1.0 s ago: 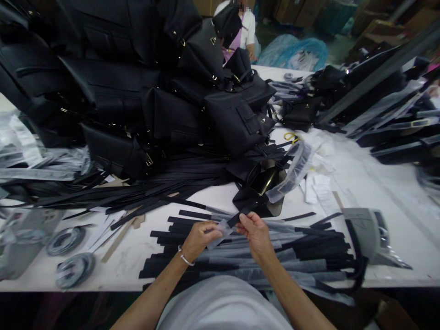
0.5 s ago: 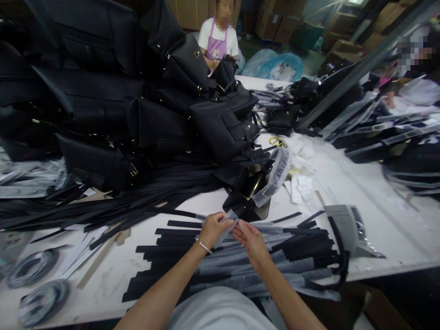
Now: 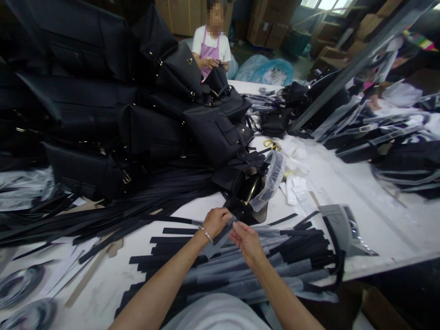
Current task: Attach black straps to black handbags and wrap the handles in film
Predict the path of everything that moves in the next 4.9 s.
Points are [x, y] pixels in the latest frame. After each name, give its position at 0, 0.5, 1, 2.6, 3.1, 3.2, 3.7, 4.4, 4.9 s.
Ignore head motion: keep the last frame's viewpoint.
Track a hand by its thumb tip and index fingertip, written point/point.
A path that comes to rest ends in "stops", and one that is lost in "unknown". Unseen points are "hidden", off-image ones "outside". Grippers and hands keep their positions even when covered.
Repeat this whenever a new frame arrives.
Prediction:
small black handbag: [247, 198] [249, 196] [247, 195] [263, 201] [258, 197] [259, 197] [259, 199] [250, 198] [247, 199]
short translucent film sleeve: [223, 233] [228, 225] [237, 215] [247, 218] [243, 215] [243, 214] [241, 221] [238, 223] [238, 225]
piece of clear tape: hidden hidden hidden hidden [380, 250] [384, 256] [349, 259] [240, 223] [241, 227]
left hand: [230, 215]/[232, 221] [234, 217]/[233, 217] [235, 219]/[237, 222] [254, 222]/[244, 223] [248, 218]/[242, 221] [248, 218]/[242, 221] [250, 221]/[244, 225] [238, 223]/[239, 229] [238, 225]/[238, 231]
right hand: [234, 224]/[232, 223] [240, 215]/[237, 217] [242, 213]/[239, 218] [380, 243]/[380, 246] [383, 251]/[380, 253] [383, 255]/[382, 259] [347, 254]/[348, 262] [240, 221]/[242, 227] [242, 224]/[243, 231]

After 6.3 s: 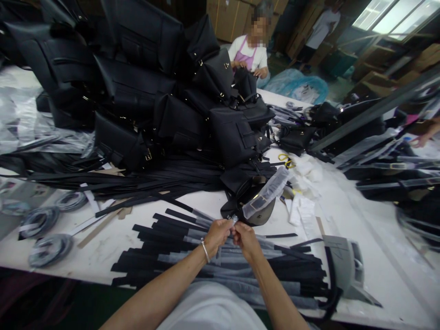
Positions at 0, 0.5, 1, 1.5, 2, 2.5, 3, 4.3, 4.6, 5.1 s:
small black handbag: [253, 202] [251, 203] [250, 203] [252, 202] [252, 201] [249, 207] [250, 207] [252, 201] [264, 205] [263, 205]
short translucent film sleeve: [232, 223] [232, 224] [233, 224] [232, 226] [222, 240] [223, 226] [222, 227] hidden hidden hidden
left hand: [235, 219]/[233, 230] [232, 224]/[234, 226] [231, 227]/[234, 226] [231, 227]/[227, 231] [231, 227]/[227, 235] [222, 225]/[218, 231] [215, 241]/[214, 237] [215, 234]/[218, 225] [212, 240]/[215, 233] [277, 237]/[283, 233]
right hand: [232, 224]/[234, 230] [239, 225]/[236, 228] [232, 224]/[234, 230] [232, 227]/[235, 233] [233, 226]/[232, 234] [263, 230]/[266, 239] [266, 186]/[268, 184] [267, 230]/[266, 226] [279, 241]/[276, 230] [317, 229]/[311, 231]

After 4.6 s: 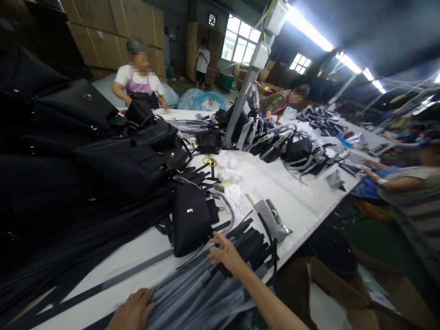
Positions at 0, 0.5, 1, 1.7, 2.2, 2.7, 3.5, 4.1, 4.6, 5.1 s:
small black handbag: [191, 218] [196, 217] [196, 205] [188, 218] [189, 222] stops
short translucent film sleeve: hidden hidden hidden hidden hidden hidden hidden [228, 220] [230, 218] [228, 249]
left hand: [149, 302]/[155, 289] [216, 239]/[222, 231] [197, 233]/[197, 238] [195, 240]/[196, 241] [189, 246]/[191, 234] [216, 272]/[223, 259] [238, 271]/[242, 267] [235, 222]/[236, 225] [229, 231]/[230, 220] [230, 250]/[229, 254]
right hand: [210, 246]/[212, 234] [242, 208]/[241, 212] [238, 202]/[242, 203] [244, 202]/[244, 201] [240, 203]/[241, 205] unknown

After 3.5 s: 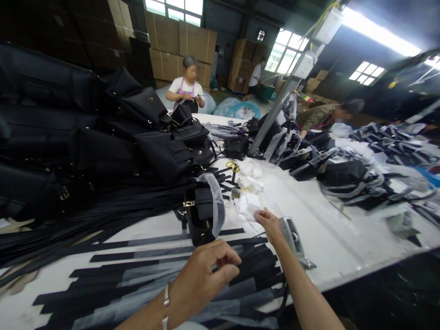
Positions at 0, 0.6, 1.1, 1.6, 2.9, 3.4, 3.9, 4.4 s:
small black handbag: [201, 214] [201, 214] [201, 214] [201, 214] [192, 215] [192, 217] [194, 217] [200, 213]
short translucent film sleeve: hidden [237, 223] [241, 224] [231, 250] [170, 277] [168, 286] [177, 289] [194, 268]
left hand: [235, 267]/[239, 265] [243, 226]/[244, 230] [237, 236]/[241, 226] [233, 251]/[231, 255] [171, 271]/[172, 279] [168, 285]/[172, 288] [180, 286]/[181, 284] [200, 247]/[197, 252]
right hand: [255, 215]/[256, 213] [267, 223]/[269, 224] [269, 221]/[267, 215] unknown

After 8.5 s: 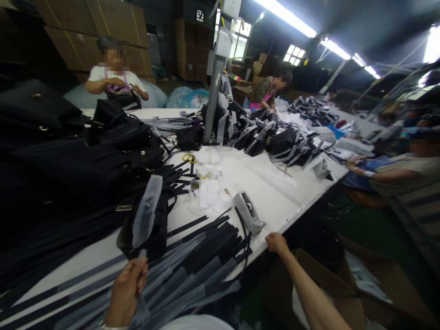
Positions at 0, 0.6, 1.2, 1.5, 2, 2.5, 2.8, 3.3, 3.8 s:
small black handbag: [143, 224] [138, 229] [136, 232] [138, 229] [137, 233] [133, 235] [132, 236] [131, 238] [122, 240]
short translucent film sleeve: [141, 261] [138, 274] [137, 276] [135, 298] [136, 301] [134, 291] [137, 279] [131, 298] [110, 321]
piece of clear tape: [232, 238] [140, 269] [138, 267] hidden hidden hidden hidden hidden hidden
left hand: [148, 258]/[144, 267] [144, 264]/[141, 276] [137, 271]/[141, 278] [135, 267]/[142, 276] [134, 269]/[145, 279] [137, 275]/[141, 280] [137, 282]/[141, 276] [135, 279]/[138, 280] [119, 287]/[126, 292]

